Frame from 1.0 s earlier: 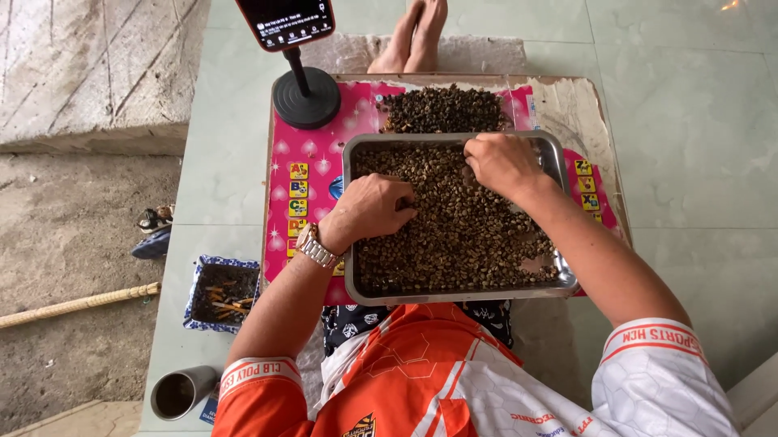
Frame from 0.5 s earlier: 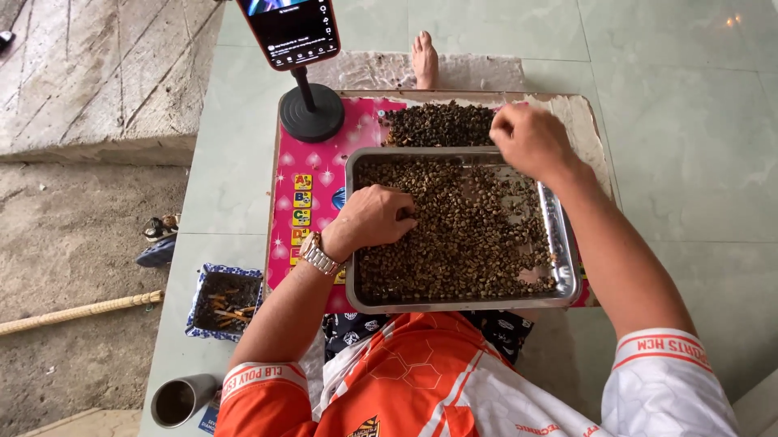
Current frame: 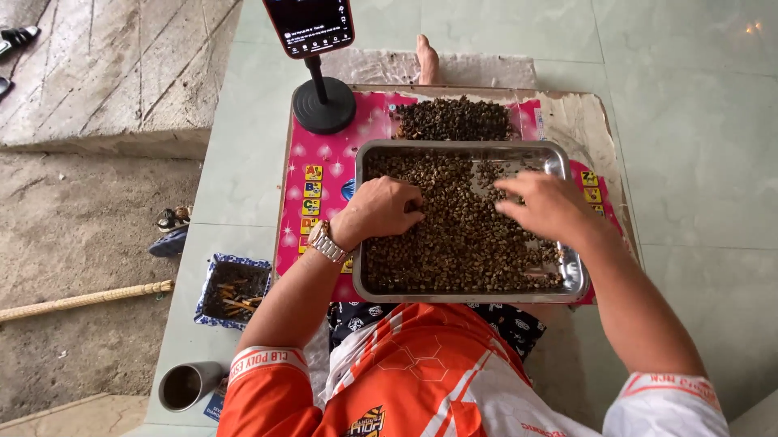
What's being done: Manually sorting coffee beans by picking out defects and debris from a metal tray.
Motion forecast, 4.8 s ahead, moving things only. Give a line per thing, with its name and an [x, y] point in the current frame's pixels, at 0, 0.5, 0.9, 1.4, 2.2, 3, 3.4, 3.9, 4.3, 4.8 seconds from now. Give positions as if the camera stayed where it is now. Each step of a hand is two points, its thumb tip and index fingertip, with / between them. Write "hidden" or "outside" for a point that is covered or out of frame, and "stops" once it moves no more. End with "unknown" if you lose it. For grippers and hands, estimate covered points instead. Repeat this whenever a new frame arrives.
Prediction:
left hand: [419, 215]/[415, 206] [416, 213]/[411, 202] [417, 203]/[419, 196] [419, 239]/[420, 237] [433, 183]/[438, 182] [397, 180]/[397, 184] [402, 171]/[401, 172] [405, 171]/[401, 161] [409, 166]/[413, 176] [422, 207]/[426, 203]
right hand: [504, 197]/[498, 179] [516, 225]/[514, 207] [503, 233]/[498, 215] [478, 232]/[476, 221] [479, 210]/[478, 207] [447, 214]/[442, 212] [452, 212]/[457, 210] [439, 238]/[443, 237] [499, 206]/[494, 196] [478, 204]/[477, 197]

